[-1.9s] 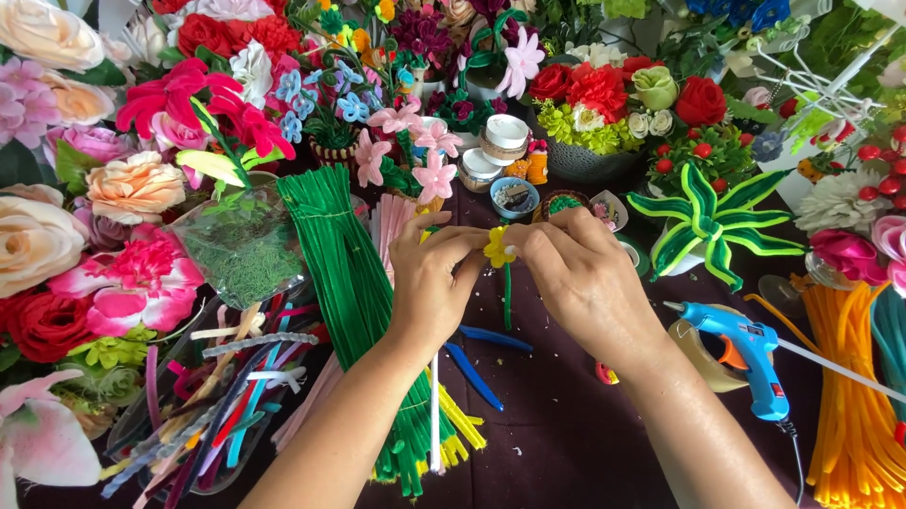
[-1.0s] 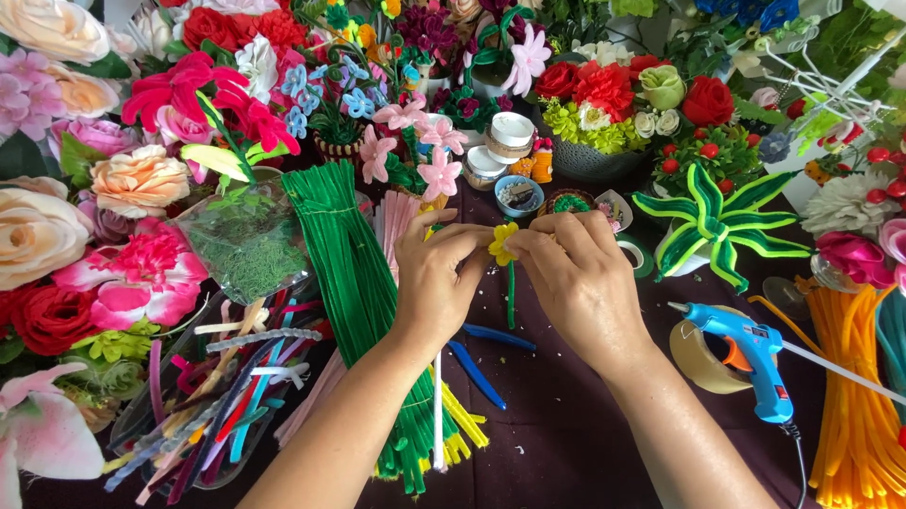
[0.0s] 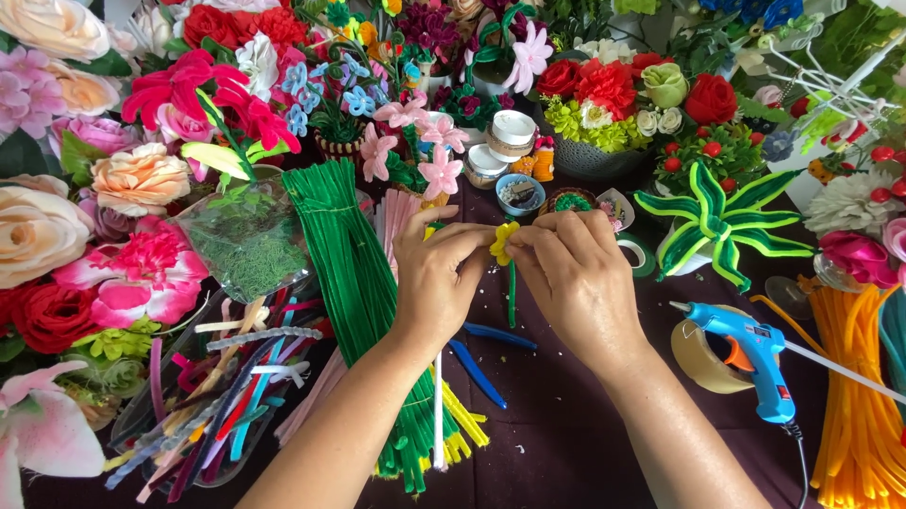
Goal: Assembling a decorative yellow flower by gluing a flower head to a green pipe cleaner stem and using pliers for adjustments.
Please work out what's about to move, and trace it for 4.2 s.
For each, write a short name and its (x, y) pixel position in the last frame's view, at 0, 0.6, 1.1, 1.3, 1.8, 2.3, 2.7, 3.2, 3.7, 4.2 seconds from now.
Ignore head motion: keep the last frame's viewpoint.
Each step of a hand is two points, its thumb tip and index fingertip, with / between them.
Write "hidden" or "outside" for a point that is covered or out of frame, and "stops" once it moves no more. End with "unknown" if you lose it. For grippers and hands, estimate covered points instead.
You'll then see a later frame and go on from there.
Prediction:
left hand: (490, 245)/(500, 244) (489, 246)/(500, 244) (496, 249)/(501, 247) (496, 247)/(497, 245) (499, 255)/(516, 221) (512, 260)/(509, 235) (512, 258)/(510, 237) (512, 259)/(509, 237) (507, 256)/(506, 236) (513, 262)/(513, 241)
right hand: (511, 240)/(519, 237) (537, 231)/(533, 230) (548, 225)/(548, 234) (530, 245)/(541, 250) (534, 246)/(536, 236) (527, 249)/(526, 244) (514, 248)/(516, 244) (517, 250)/(514, 248) (522, 246)/(519, 249) (525, 251)/(535, 235)

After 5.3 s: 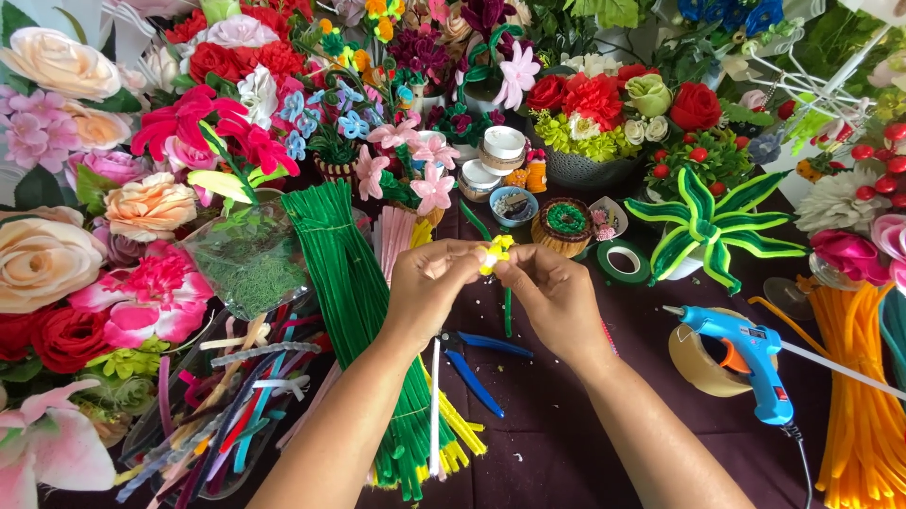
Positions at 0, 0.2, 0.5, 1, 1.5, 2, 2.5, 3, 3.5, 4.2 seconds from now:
left hand: (488, 257)/(488, 243) (493, 263)/(491, 243) (494, 265)/(493, 251) (500, 269)/(494, 249) (493, 256)/(492, 232) (494, 263)/(491, 243) (504, 269)/(501, 246) stops
right hand: (498, 264)/(500, 266) (503, 258)/(501, 261) (508, 253)/(500, 265) (511, 256)/(504, 269) (501, 258)/(499, 263) (518, 250)/(506, 255) (503, 253)/(499, 255) (511, 253)/(507, 258) stops

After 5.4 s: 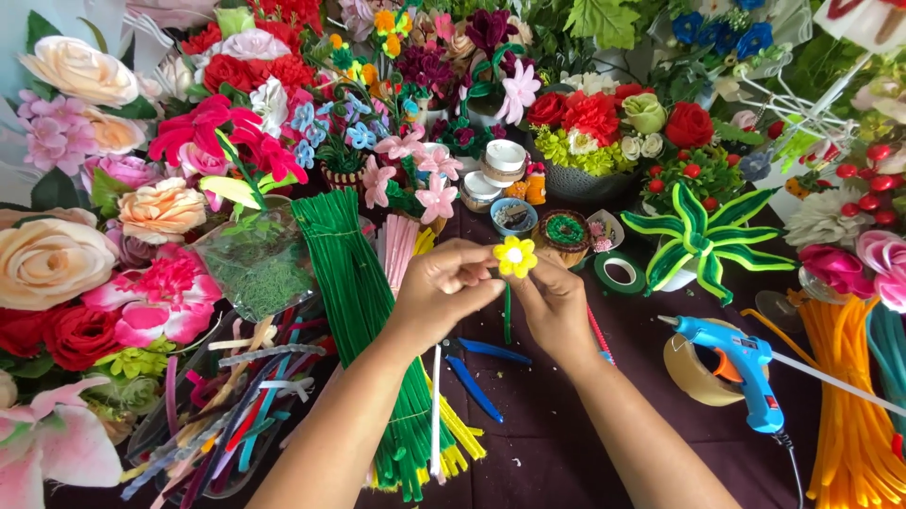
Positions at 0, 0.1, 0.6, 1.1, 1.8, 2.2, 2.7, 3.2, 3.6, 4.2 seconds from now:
yellow flower with green stem: (514, 257) (507, 262) (491, 257) (479, 252) (456, 256) (460, 256) (451, 258) (456, 234) (488, 262) (488, 273)
loose white glue stick: (436, 406) (436, 406) (436, 406) (436, 406) (436, 406) (436, 406) (436, 406) (436, 406) (436, 406) (462, 431)
left hand: (502, 290)/(502, 252) (510, 285)/(499, 261) (491, 267)/(488, 274) (481, 251)/(482, 249) (453, 229)/(456, 220) (461, 240)/(454, 232) (449, 231)/(440, 225) (449, 234)/(422, 205) (441, 330)/(435, 304) (396, 360)/(398, 349)
right hand: (505, 271)/(501, 267) (502, 274)/(494, 273) (483, 283)/(481, 285) (482, 277)/(467, 271) (473, 284)/(452, 297) (468, 287)/(452, 291) (469, 287)/(453, 304) (477, 280)/(469, 280) (483, 295)/(488, 270) (437, 393)/(442, 377)

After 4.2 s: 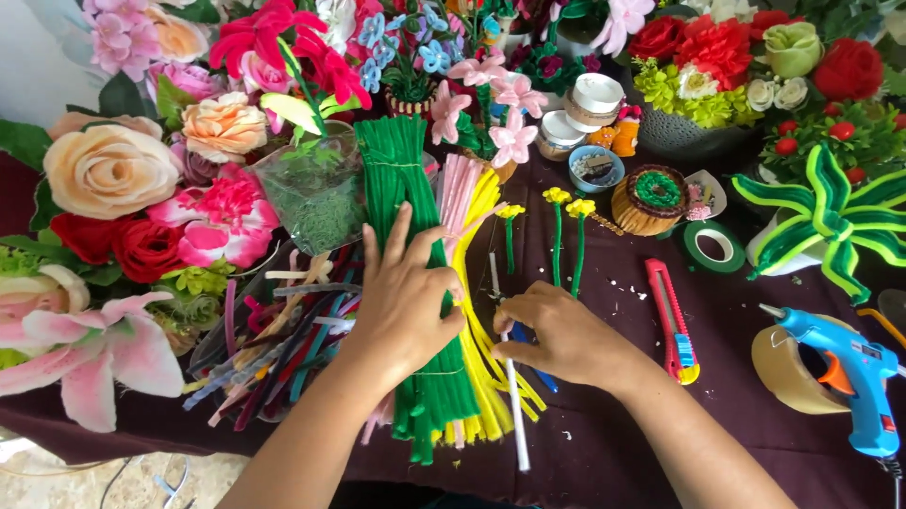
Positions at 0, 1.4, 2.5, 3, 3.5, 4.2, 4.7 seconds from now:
single yellow pipe cleaner: hidden (497, 379) (558, 209) (537, 224) (543, 195) (557, 193) (531, 181)
left hand: (452, 313)/(455, 301) (470, 344)/(453, 337) (546, 144)/(552, 125) (530, 175)/(537, 154) (542, 196)/(559, 182) (557, 213)/(574, 194) (541, 191)/(553, 173)
right hand: (492, 352)/(498, 337) (596, 431)/(610, 446) (606, 313)/(564, 310) (536, 313)/(508, 287) (547, 265)/(519, 280) (563, 255)/(538, 278) (565, 243)/(552, 270)

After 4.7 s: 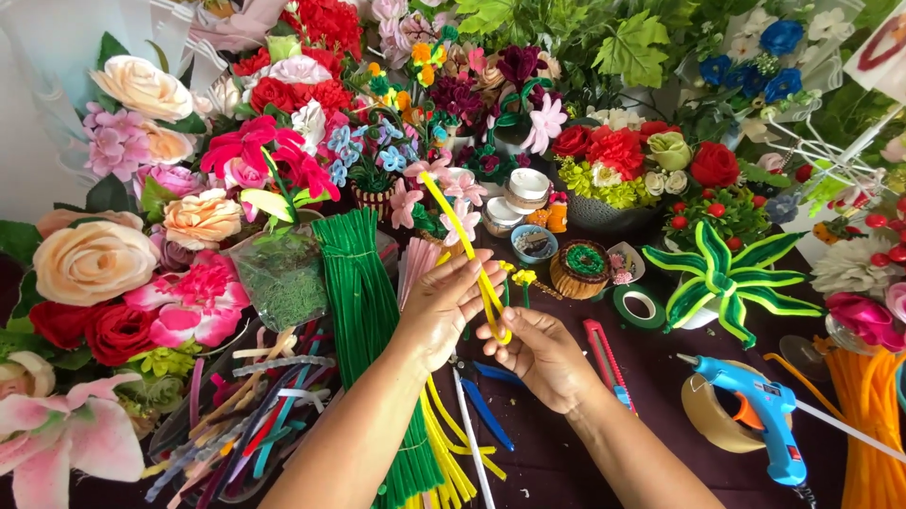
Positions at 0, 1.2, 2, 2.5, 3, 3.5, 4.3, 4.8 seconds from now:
single yellow pipe cleaner: (470, 257) (460, 239) (500, 315) (500, 317) (502, 316) (496, 309) (528, 321) (479, 256)
left hand: (479, 265)/(488, 250) (472, 258)/(484, 249) (508, 298)/(517, 297) (504, 287)/(515, 289) (507, 286)/(521, 285) (497, 285)/(507, 281) (514, 324)/(515, 344) (483, 268)/(493, 252)
right hand: (502, 308)/(494, 331) (496, 320)/(487, 314) (538, 294)/(534, 289) (498, 320)/(501, 306) (500, 316)/(509, 289) (506, 310)/(511, 302) (540, 304)/(532, 314) (495, 316)/(496, 319)

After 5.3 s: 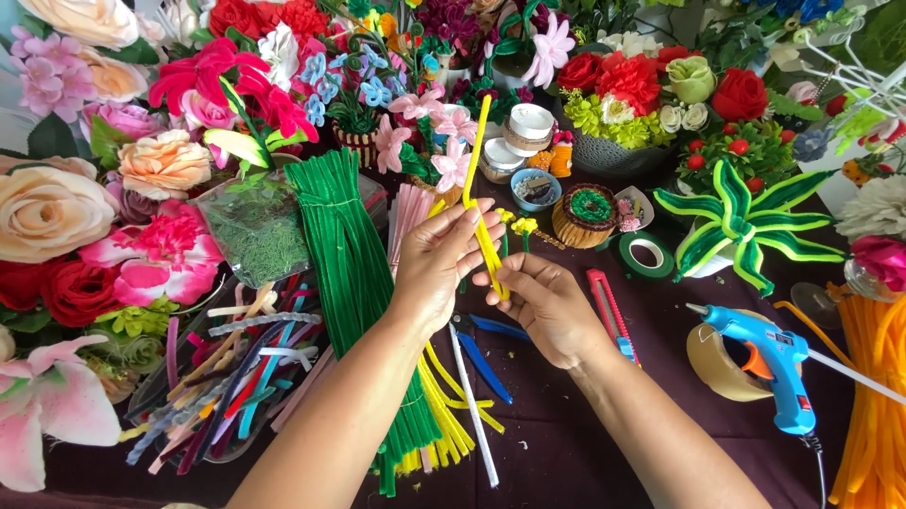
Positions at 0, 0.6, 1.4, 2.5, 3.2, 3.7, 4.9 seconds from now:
single yellow pipe cleaner: (470, 202) (458, 201) (458, 197) (488, 215) (496, 276) (502, 274) (505, 287)
left hand: (477, 214)/(485, 197) (467, 209)/(474, 194) (465, 211)/(473, 193) (489, 233)/(502, 219) (498, 241)/(511, 234) (505, 245)/(519, 230) (511, 239)/(525, 224)
right hand: (496, 271)/(493, 274) (497, 274)/(492, 277) (497, 274)/(497, 280) (542, 239)/(547, 206) (496, 270)/(507, 250) (491, 270)/(503, 249) (501, 267)/(507, 257)

